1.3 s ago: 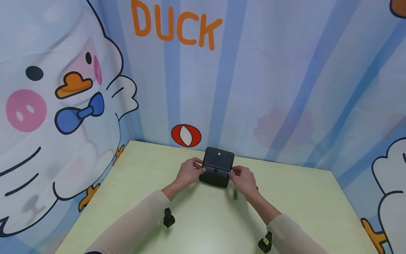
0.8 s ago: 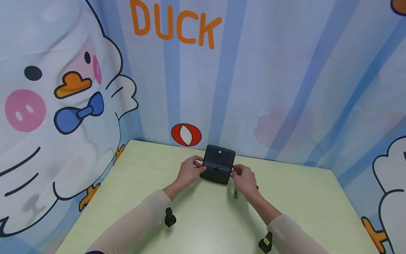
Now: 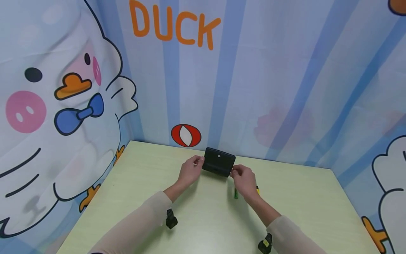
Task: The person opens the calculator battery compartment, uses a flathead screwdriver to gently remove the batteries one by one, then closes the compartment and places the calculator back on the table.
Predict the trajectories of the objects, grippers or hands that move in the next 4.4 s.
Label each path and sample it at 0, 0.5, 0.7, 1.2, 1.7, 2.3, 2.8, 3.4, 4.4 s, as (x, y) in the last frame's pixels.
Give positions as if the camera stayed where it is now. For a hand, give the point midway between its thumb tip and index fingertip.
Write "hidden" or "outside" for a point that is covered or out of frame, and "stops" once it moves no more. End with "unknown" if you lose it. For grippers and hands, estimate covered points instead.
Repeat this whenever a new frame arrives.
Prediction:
black desktop calculator: (219, 162) (219, 163) (219, 164) (218, 167) (218, 167) (218, 167) (216, 171) (216, 175) hidden

